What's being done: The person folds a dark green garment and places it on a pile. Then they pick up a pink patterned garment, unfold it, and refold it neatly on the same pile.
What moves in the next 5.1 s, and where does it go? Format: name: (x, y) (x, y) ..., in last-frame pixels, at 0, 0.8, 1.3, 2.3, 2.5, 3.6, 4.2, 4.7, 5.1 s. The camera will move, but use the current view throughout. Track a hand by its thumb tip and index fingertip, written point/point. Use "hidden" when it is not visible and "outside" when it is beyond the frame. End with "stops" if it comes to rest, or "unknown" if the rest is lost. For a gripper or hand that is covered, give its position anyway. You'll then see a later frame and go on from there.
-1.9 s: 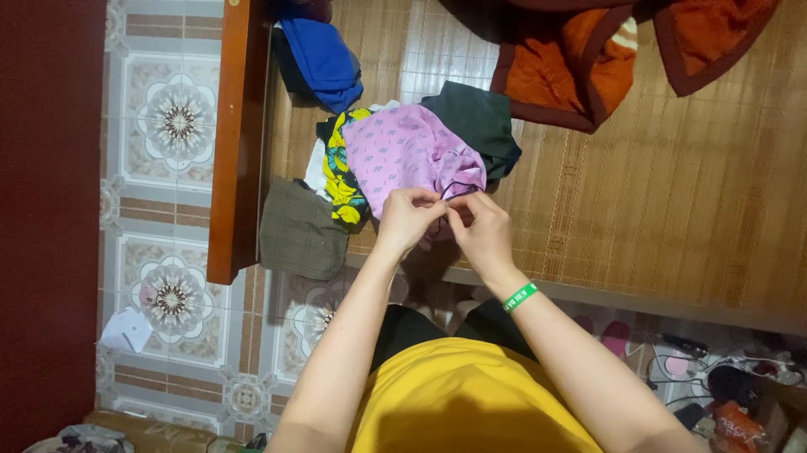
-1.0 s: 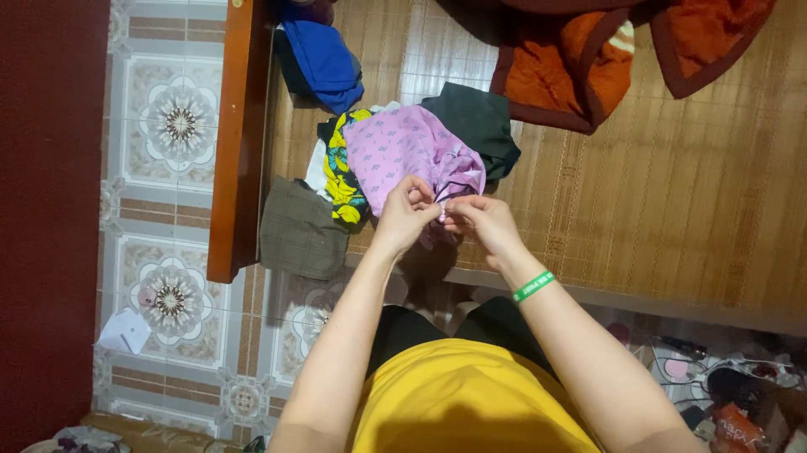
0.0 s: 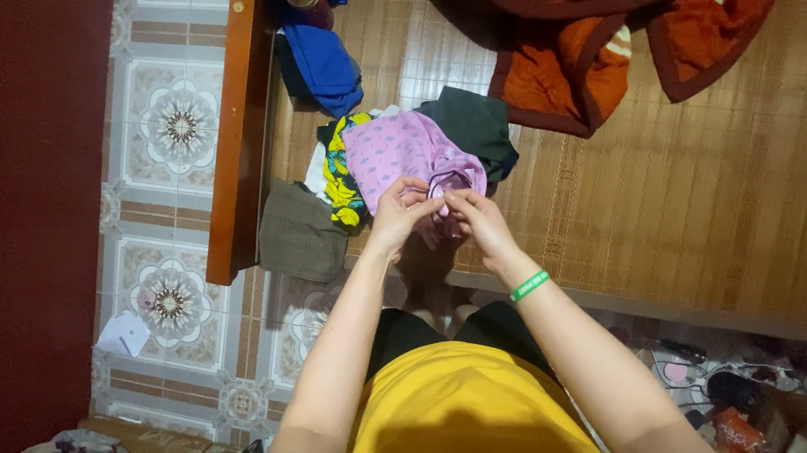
left hand: (439, 201)/(424, 186) (442, 223)/(433, 179) (396, 207)/(392, 206) (433, 202)/(426, 201) (433, 201)/(426, 201) (433, 207)/(434, 204) (436, 205)/(433, 203) (433, 206)/(431, 204) (431, 211)/(430, 204)
right hand: (447, 195)/(443, 198) (450, 200)/(447, 193) (464, 203)/(464, 202) (445, 205)/(447, 200) (446, 210)/(446, 202) (435, 215)/(430, 206) (442, 214)/(450, 199) (442, 208)/(442, 199) (438, 209)/(443, 198)

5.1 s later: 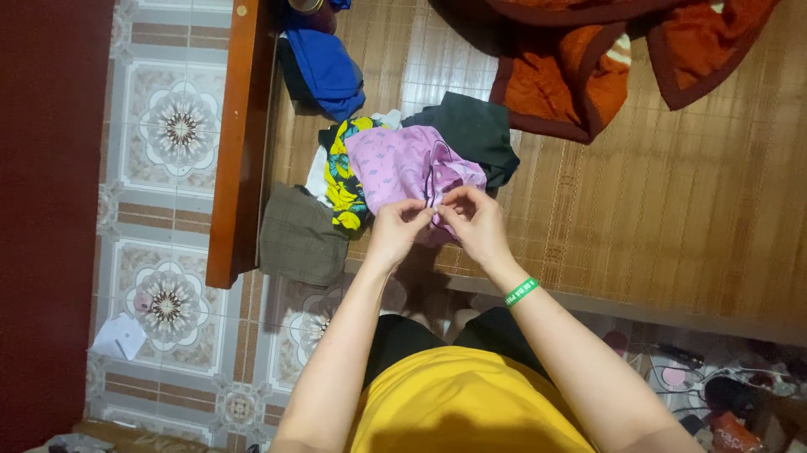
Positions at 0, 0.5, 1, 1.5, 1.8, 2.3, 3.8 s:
pink patterned garment: (416, 171) (416, 172) (421, 174) (420, 179) stops
left hand: (432, 214)/(430, 207) (430, 211)/(429, 208) (424, 192)/(413, 175) (443, 222)/(433, 178) (406, 226)/(409, 203) (402, 211)/(408, 209) (434, 213)/(426, 212)
right hand: (438, 211)/(443, 201) (440, 211)/(439, 205) (448, 209)/(441, 209) (444, 211)/(440, 202) (452, 215)/(458, 207) (460, 210)/(473, 206) (441, 220)/(454, 206)

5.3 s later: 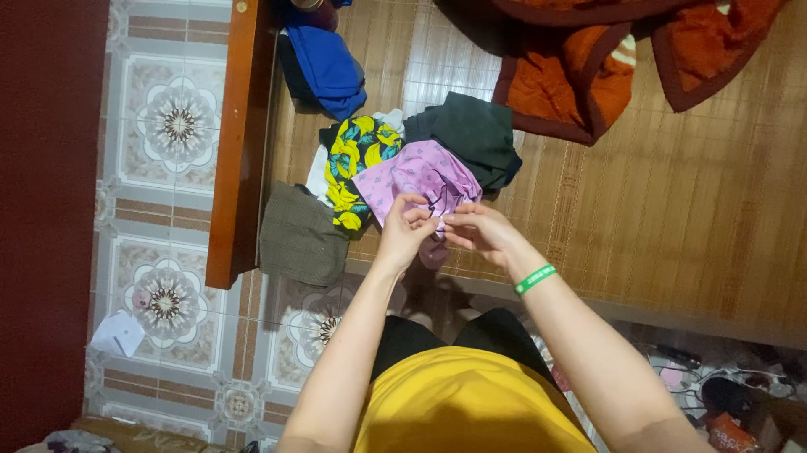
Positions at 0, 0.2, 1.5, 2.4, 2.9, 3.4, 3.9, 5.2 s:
pink patterned garment: (420, 186) (420, 188) (447, 200) (461, 189) (453, 187) (451, 211) (460, 184) (452, 167)
left hand: (438, 223)/(425, 200) (455, 241)/(443, 215) (456, 267)/(465, 255) (394, 193)/(393, 172) (355, 169)/(363, 171) (372, 249)/(375, 179) (375, 171)/(373, 188) (444, 171)/(451, 180)
right hand: (447, 216)/(458, 209) (469, 192)/(460, 216) (479, 170)/(470, 168) (533, 168)/(532, 150) (544, 190)/(539, 153) (551, 220)/(527, 191) (557, 149)/(547, 179) (468, 195)/(465, 182)

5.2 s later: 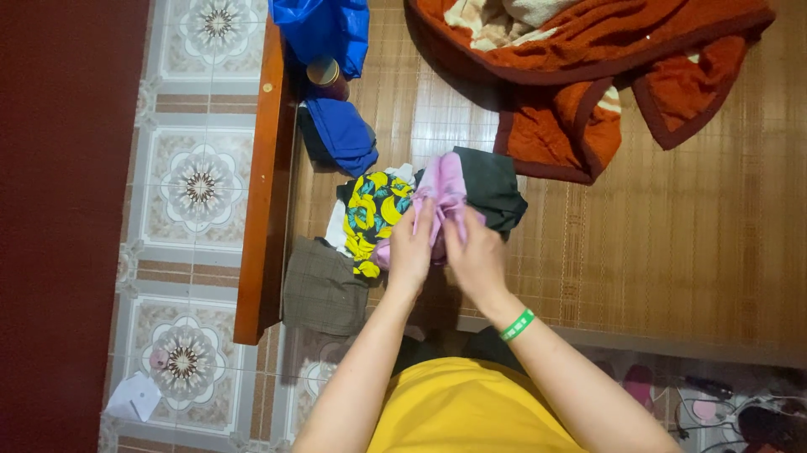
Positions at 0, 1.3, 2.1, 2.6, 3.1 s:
pink patterned garment: (438, 201) (504, 174) (480, 191) stops
left hand: (430, 205)/(438, 213) (462, 221)/(458, 209) (415, 167)/(425, 164) (383, 220)/(387, 214) (408, 157)/(424, 155)
right hand: (453, 225)/(450, 214) (512, 191)/(514, 194) (514, 182)/(512, 186) (566, 153)/(536, 151) (538, 155)/(456, 167)

